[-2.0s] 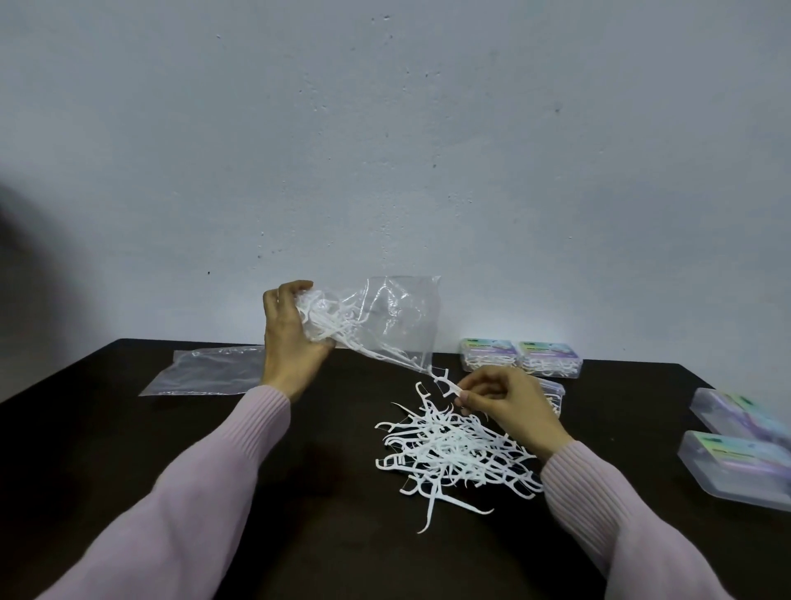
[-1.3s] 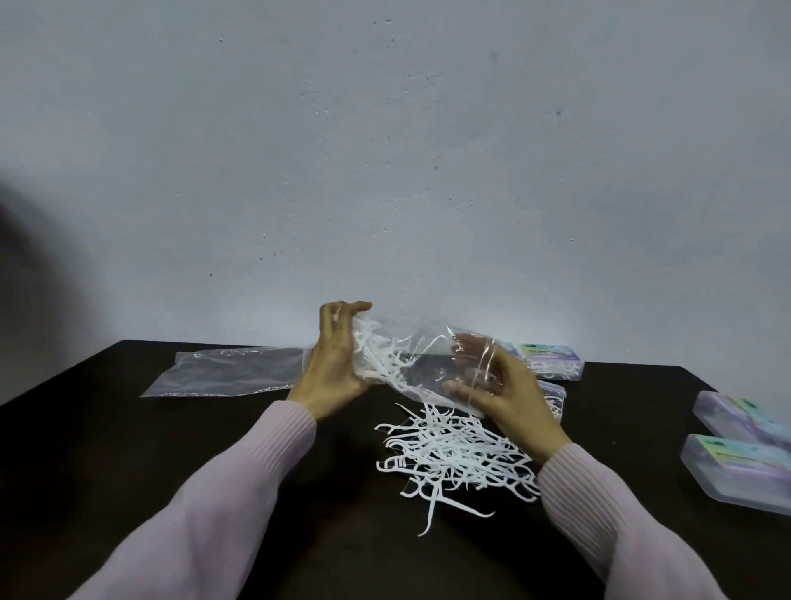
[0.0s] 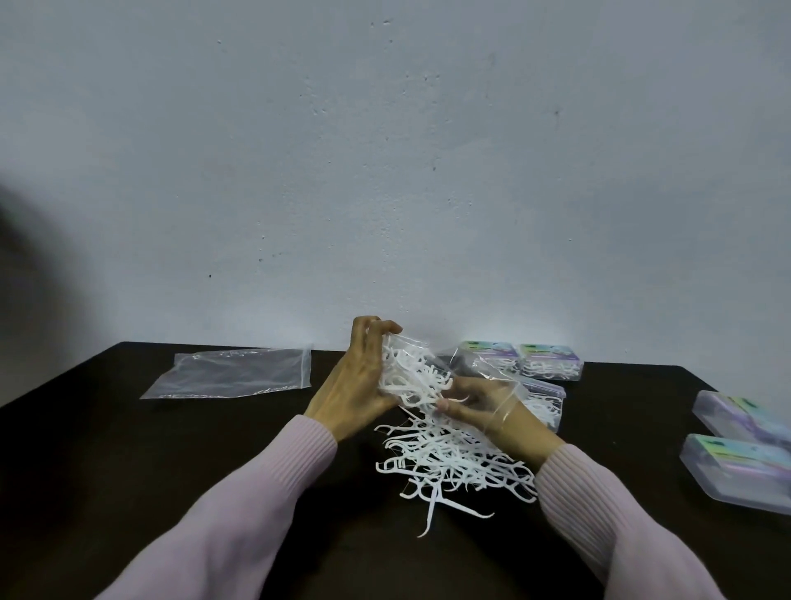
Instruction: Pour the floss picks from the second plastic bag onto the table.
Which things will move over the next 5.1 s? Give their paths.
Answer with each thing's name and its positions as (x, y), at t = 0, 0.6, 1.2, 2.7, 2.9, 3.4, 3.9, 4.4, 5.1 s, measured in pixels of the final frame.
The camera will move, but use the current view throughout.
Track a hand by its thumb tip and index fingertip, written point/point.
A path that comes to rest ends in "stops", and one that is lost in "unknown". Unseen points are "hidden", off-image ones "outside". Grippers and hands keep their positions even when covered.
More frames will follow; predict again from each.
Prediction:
clear plastic zip bag: (445, 377) (422, 360) (381, 328) (452, 377) (453, 383) (439, 378) (414, 358) (382, 351) (370, 337)
left hand: (409, 394)/(404, 333) (372, 364)/(373, 312) (333, 338)/(318, 285) (426, 394)/(409, 324) (436, 403)/(414, 329) (408, 411)/(418, 341) (381, 381)/(381, 322) (350, 364)/(351, 315) (343, 345)/(335, 309)
right hand: (434, 402)/(428, 401) (449, 395)/(448, 403) (457, 407)/(457, 405) (432, 394)/(434, 387) (428, 407)/(427, 403) (436, 403)/(439, 406) (455, 382)/(459, 394) (456, 418)/(463, 427) (464, 416)/(459, 417)

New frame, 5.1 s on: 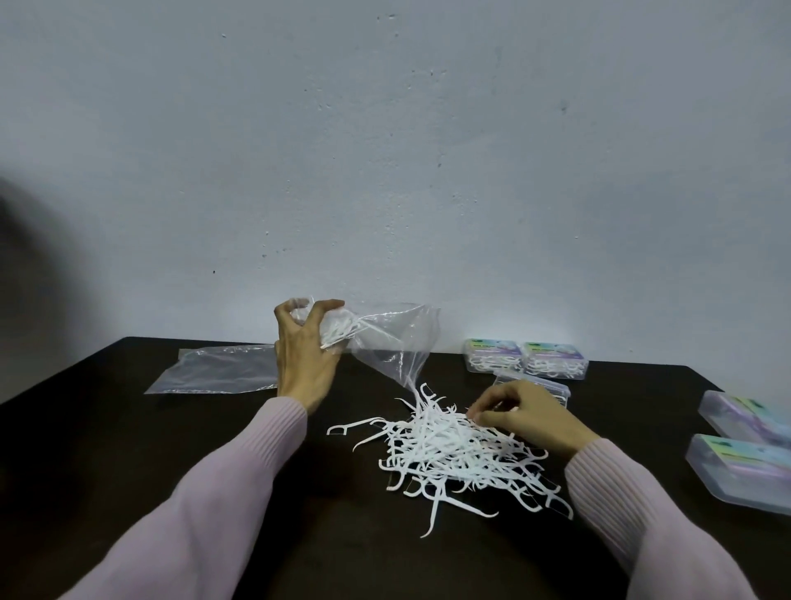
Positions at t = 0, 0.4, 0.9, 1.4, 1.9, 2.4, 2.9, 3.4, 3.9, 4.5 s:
clear plastic zip bag: (373, 334) (390, 330) (415, 335) (431, 354) (421, 355) (428, 354) (425, 362) (431, 365) (404, 346) (369, 314)
left hand: (347, 341)/(339, 305) (363, 345)/(352, 309) (395, 369)/(374, 308) (376, 378)/(360, 286) (362, 345)/(360, 323) (354, 342)/(358, 323) (382, 351)/(384, 348) (399, 367)/(401, 343) (375, 348)/(372, 329) (337, 317)/(332, 300)
right hand: (468, 414)/(462, 415) (454, 405)/(460, 400) (464, 381)/(477, 362) (460, 390)/(454, 383) (462, 382)/(447, 376) (446, 419)/(458, 334) (441, 415)/(452, 338) (447, 416)/(443, 381) (454, 404)/(452, 388) (460, 419)/(455, 413)

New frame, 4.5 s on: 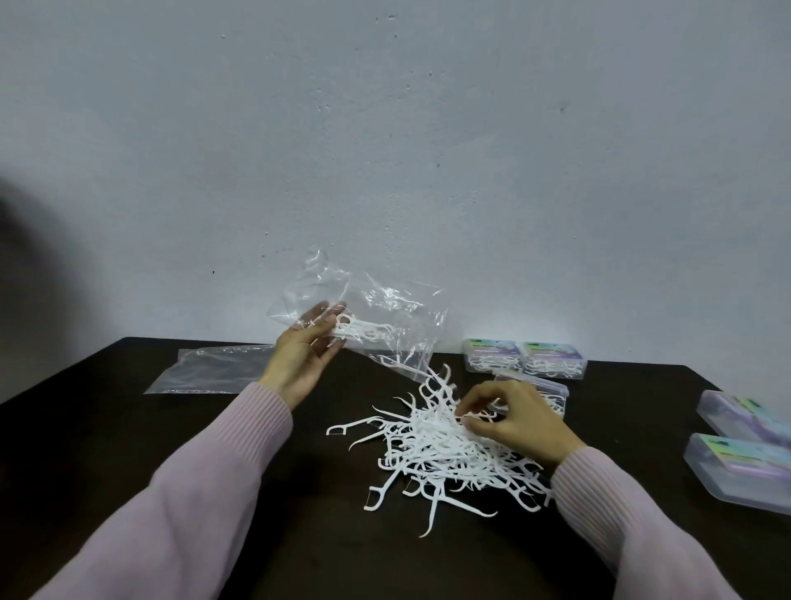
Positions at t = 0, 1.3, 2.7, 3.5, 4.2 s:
clear plastic zip bag: (368, 314) (394, 326) (425, 331) (422, 326) (425, 318)
left hand: (336, 317)/(331, 300) (353, 328)/(356, 309) (365, 313)/(391, 295) (360, 309)/(384, 292) (368, 314)/(380, 292)
right hand: (459, 419)/(454, 413) (464, 383)/(457, 375) (444, 403)/(439, 400) (439, 416)/(442, 397) (445, 372)/(460, 365)

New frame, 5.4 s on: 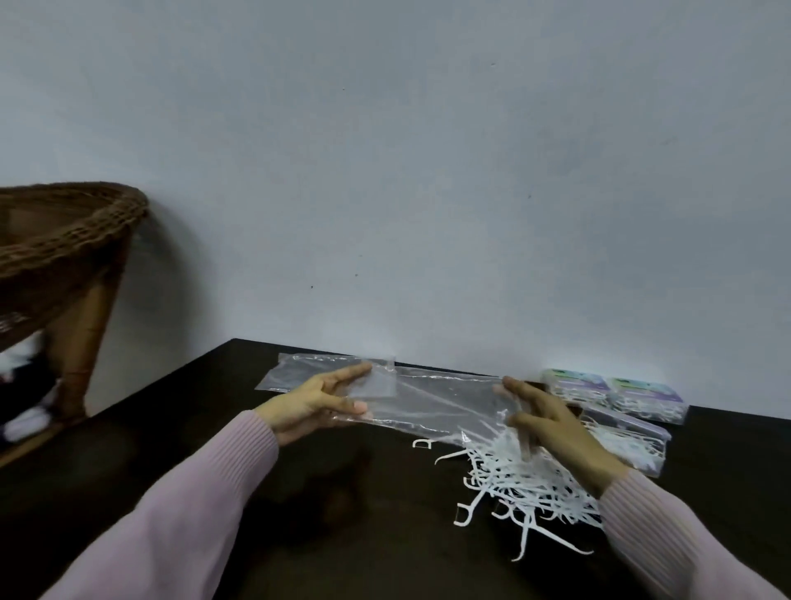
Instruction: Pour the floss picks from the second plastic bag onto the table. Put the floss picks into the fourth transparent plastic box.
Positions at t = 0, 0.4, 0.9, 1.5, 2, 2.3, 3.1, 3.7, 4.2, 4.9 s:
clear plastic zip bag: (428, 406) (355, 388) (336, 398) (284, 407) (264, 401) stops
pile of white floss picks: (534, 480) (534, 480) (534, 480) (534, 480) (534, 480) (544, 480) (555, 482) (502, 478) (517, 480) (517, 480)
transparent plastic box with hinged lid: (627, 443) (627, 443) (627, 443) (627, 443) (627, 443) (627, 443) (627, 443) (627, 443) (603, 432) (597, 446)
left hand: (366, 411)/(378, 365) (287, 392)/(299, 342) (284, 402)/(301, 384) (211, 405)/(232, 380) (376, 394)/(393, 368) (535, 406)/(523, 389) (568, 461)/(555, 433) (488, 421)/(492, 389) (495, 408)/(493, 391) (472, 404)/(501, 397)
right hand: (504, 416)/(502, 374) (407, 384)/(414, 349) (375, 393)/(379, 387) (303, 398)/(304, 378) (414, 392)/(406, 368) (546, 407)/(530, 385) (614, 473)/(591, 446) (517, 441)/(514, 437) (617, 432)/(610, 421) (630, 418)/(604, 390)

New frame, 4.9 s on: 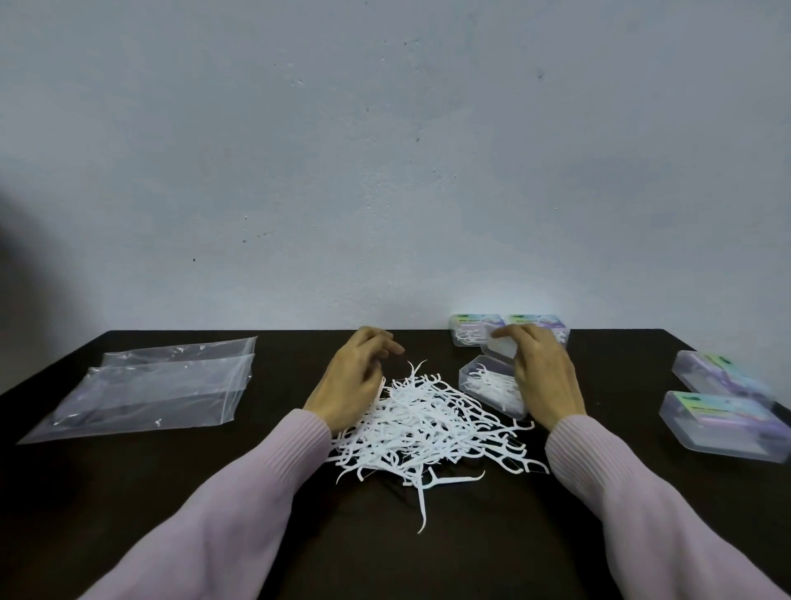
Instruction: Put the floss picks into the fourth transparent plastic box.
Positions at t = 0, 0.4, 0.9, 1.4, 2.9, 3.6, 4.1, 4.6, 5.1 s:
small bunch of white floss picks: hidden hidden hidden hidden (368, 386) (370, 359) (365, 344) (393, 329) (434, 314)
a few white floss picks: hidden hidden hidden hidden (444, 377) (449, 399) (453, 390) (455, 347) (481, 350)
left hand: (375, 361)/(403, 350) (380, 370)/(402, 358) (383, 374)/(406, 362) (384, 373)/(408, 365) (383, 394)/(383, 381) (370, 362)/(368, 350) (362, 355)/(357, 335) (389, 330)/(386, 320) (429, 315)/(427, 306)
right hand: (519, 350)/(497, 328) (513, 356)/(515, 318) (510, 372)/(532, 320) (506, 371)/(533, 316) (435, 387)/(433, 377) (424, 401)/(432, 394) (433, 394)/(433, 388) (465, 356)/(466, 348) (490, 356)/(489, 349)

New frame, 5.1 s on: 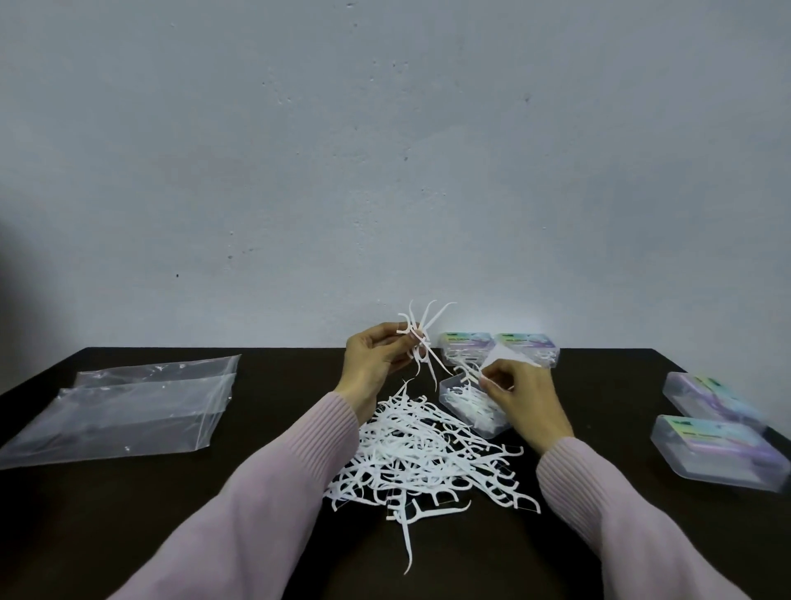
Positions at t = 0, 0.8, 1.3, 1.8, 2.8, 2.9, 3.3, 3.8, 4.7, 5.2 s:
transparent plastic box with hinged lid: (478, 400) (478, 400) (478, 400) (478, 400) (478, 400) (478, 400) (497, 401) (495, 403) stops
small bunch of white floss picks: (421, 334) (471, 351) (476, 355) (503, 354) (485, 387) (486, 390) (483, 397) (486, 397) stops
left hand: (416, 335)/(414, 326) (471, 351)/(463, 342) (474, 366)/(465, 354) (494, 361)/(491, 351) (469, 389)/(475, 375) (472, 390)/(477, 378) (479, 402)/(484, 382) (479, 389)/(497, 377) (475, 396)/(483, 375) (478, 393)/(482, 381)
right hand: (479, 377)/(477, 370) (482, 368)/(480, 367) (528, 337)/(527, 340) (528, 359)/(525, 355) (498, 391)/(493, 381) (503, 393)/(494, 383) (506, 402)/(492, 394) (478, 408)/(492, 409) (508, 402)/(500, 395) (506, 396)/(498, 387)

